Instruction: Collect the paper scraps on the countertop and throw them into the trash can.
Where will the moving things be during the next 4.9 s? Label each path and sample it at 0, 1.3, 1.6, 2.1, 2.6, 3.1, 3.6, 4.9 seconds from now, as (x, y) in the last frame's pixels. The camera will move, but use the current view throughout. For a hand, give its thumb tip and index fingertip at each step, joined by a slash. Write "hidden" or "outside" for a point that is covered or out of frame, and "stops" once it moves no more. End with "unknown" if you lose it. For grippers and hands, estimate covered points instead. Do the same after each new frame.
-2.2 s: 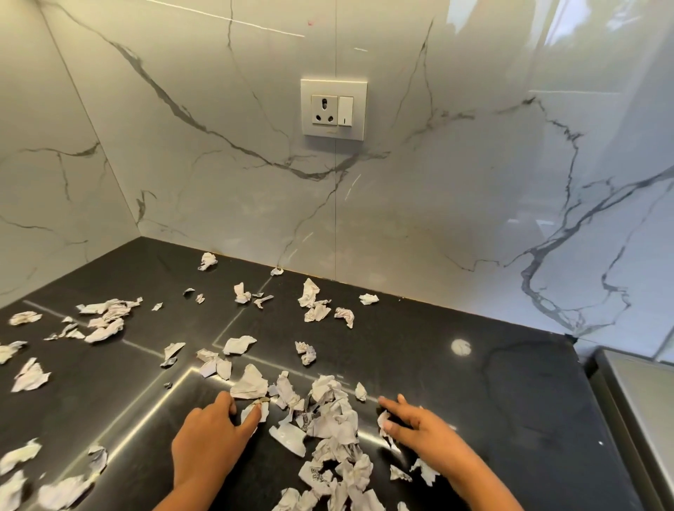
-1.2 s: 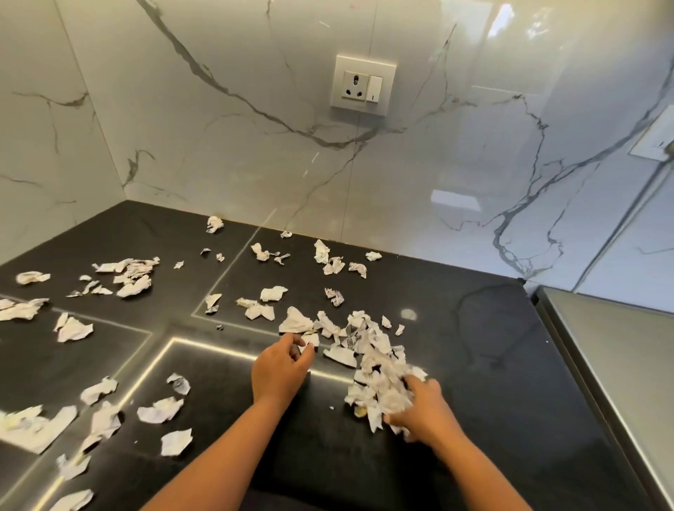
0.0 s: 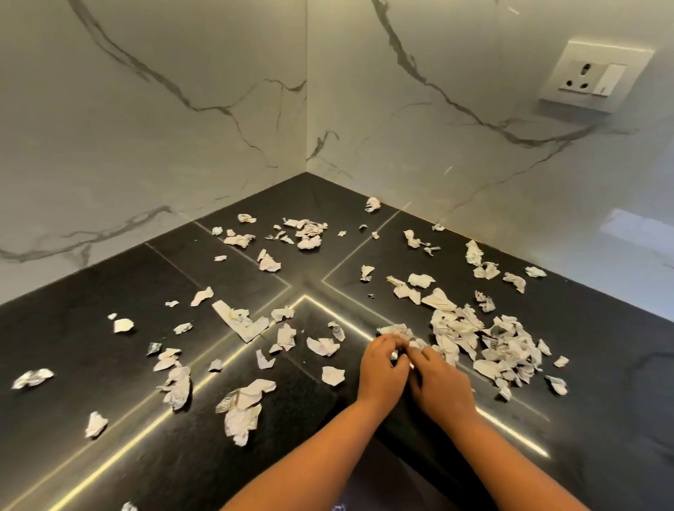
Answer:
pile of white paper scraps: (490, 346) (443, 369) stops
left hand: (402, 355)/(408, 345) (329, 373)/(275, 346) (322, 345)/(283, 316) (270, 353)/(231, 327) (129, 506)/(126, 479) (173, 365)/(163, 355) (197, 334)/(180, 328) (168, 354)/(130, 348)
right hand: (408, 363)/(404, 348) (409, 363)/(405, 356) (410, 360)/(405, 351) (410, 361)/(406, 352) (409, 362)/(405, 354) (408, 362)/(405, 356) (266, 376)/(261, 358) (236, 337)/(240, 326)

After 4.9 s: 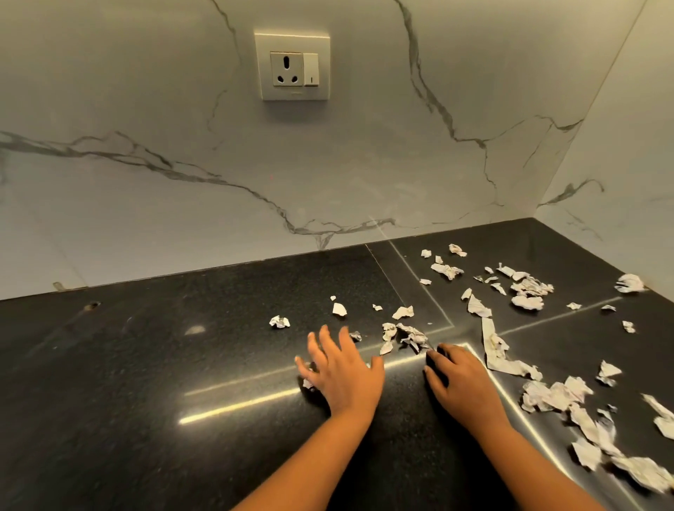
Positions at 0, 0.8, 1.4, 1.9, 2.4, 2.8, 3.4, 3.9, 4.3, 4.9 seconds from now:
long white paper strip: (499, 353) (499, 353) (499, 353) (486, 338) (471, 334) (465, 345) (457, 361) (471, 400) stops
left hand: (372, 355)/(345, 333) (405, 326)/(367, 290) (404, 345)/(373, 320) (454, 335)/(444, 302) (456, 309)/(419, 275) (478, 316)/(452, 277) (489, 297)/(490, 286) (477, 274)/(445, 246) (481, 269)/(449, 239) (483, 284)/(480, 268)
right hand: (430, 369)/(433, 359) (427, 370)/(430, 358) (442, 367)/(433, 355) (489, 387)/(476, 381) (477, 351)/(472, 342) (486, 349)/(481, 347) (488, 338)/(488, 350) (504, 293)/(511, 303) (494, 280)/(503, 283) (492, 291)/(493, 279)

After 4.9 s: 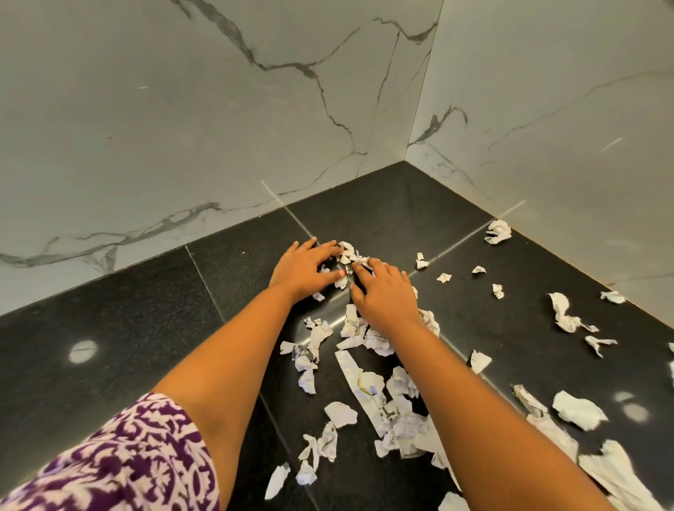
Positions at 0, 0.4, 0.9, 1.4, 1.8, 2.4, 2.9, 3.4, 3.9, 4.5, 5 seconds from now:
pile of white paper scraps: outside outside outside outside outside outside outside outside outside (565, 510) (557, 489)
long white paper strip: (362, 390) (362, 390) (362, 390) (428, 421) (442, 482) (442, 482) hidden hidden hidden hidden hidden
left hand: (344, 273)/(342, 248) (387, 337)/(376, 307) (366, 391)/(339, 371) (402, 498)/(344, 387) (380, 462)/(341, 396) (393, 467)/(340, 387) (535, 502)/(465, 396) (529, 488)/(467, 392) (523, 483)/(468, 392) outside/(483, 408) outside/(582, 487)
right hand: (354, 284)/(357, 262) (401, 337)/(391, 315) (469, 490)/(460, 445) outside/(455, 502) outside outside outside outside outside/(670, 489) outside outside

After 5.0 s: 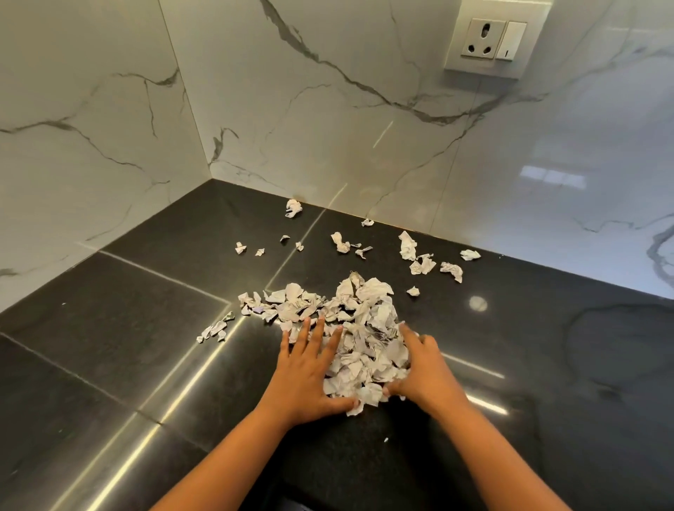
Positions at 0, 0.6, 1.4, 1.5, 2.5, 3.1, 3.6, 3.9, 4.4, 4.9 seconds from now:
pile of white paper scraps: (356, 342) (361, 342) (369, 333) (369, 331) (368, 328) (364, 321) (345, 327) stops
left hand: (359, 399)/(340, 323) (368, 385)/(357, 305) (373, 371)/(363, 300) (373, 371)/(363, 301) (375, 363)/(364, 297) (370, 361)/(366, 296) (315, 300)/(302, 278) (316, 306)/(292, 276) (302, 306)/(277, 278) (318, 313)/(302, 279)
right hand: (378, 390)/(402, 318) (393, 328)/(405, 300) (383, 279)/(383, 284) (406, 263)/(409, 261) (394, 277)/(396, 268) (391, 320)/(395, 308) (372, 335)/(385, 313) (371, 336)/(383, 313) (372, 334)/(384, 316) (371, 336)/(382, 319)

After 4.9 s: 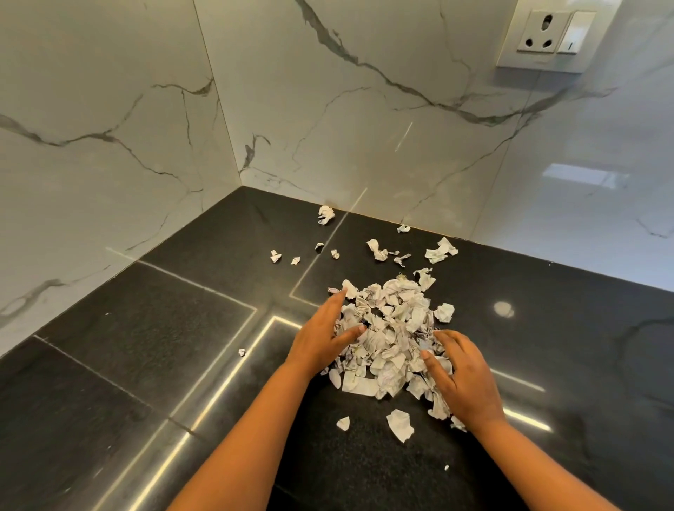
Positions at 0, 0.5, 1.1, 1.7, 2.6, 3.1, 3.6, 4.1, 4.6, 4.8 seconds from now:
pile of white paper scraps: (388, 339) (381, 338) (381, 338) (381, 338) (394, 354) (387, 351) (383, 354) (397, 340) (396, 340) (393, 334)
left hand: (364, 325)/(343, 289) (312, 268)/(278, 249) (343, 266)/(319, 236) (355, 240)/(329, 211) (397, 297)/(395, 298) (284, 327)/(262, 322) (353, 440)/(319, 332) (396, 381)/(354, 312) (397, 380)/(358, 317) (406, 381)/(369, 313)
right hand: (425, 352)/(431, 332) (423, 347)/(426, 331) (424, 346)/(425, 332) (420, 345)/(423, 334) (422, 345)/(427, 333) (431, 345)/(444, 334) (433, 432)/(459, 352) (426, 410)/(424, 356) (437, 378)/(426, 377) (406, 376)/(404, 337)

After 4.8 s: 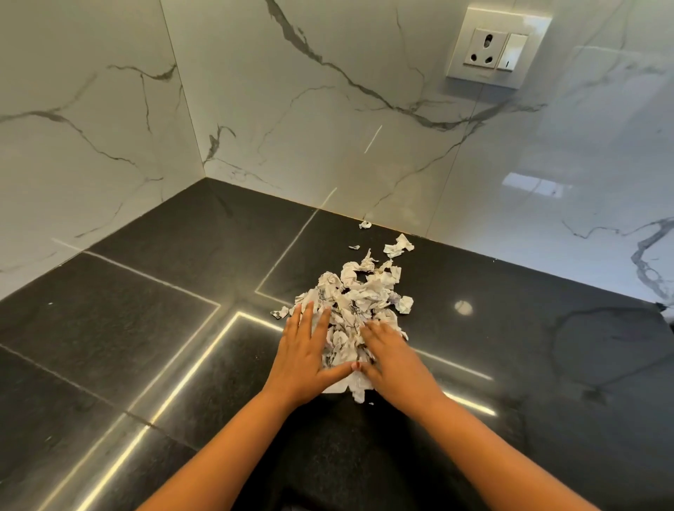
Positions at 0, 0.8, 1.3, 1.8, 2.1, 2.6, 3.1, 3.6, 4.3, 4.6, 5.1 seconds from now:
pile of white paper scraps: (348, 321) (351, 329) (359, 333) (359, 319) (357, 328) (363, 339) (359, 346) (366, 337) (375, 364) (358, 477) outside
left hand: (356, 363)/(325, 301) (360, 342)/(344, 298) (361, 348)/(343, 304) (362, 349)/(345, 304) (362, 345)/(344, 297) (361, 350)/(346, 289) (357, 371)/(360, 318) (352, 335)/(358, 325) (355, 365)/(366, 353) (358, 484)/(353, 464) outside
right hand: (358, 360)/(358, 324) (345, 295)/(354, 272) (358, 254)/(368, 248) (337, 236)/(343, 227) (317, 285)/(315, 279) (381, 359)/(373, 283) (368, 377)/(360, 312) (365, 343)/(374, 348) (374, 372)/(389, 386) (360, 509)/outside outside

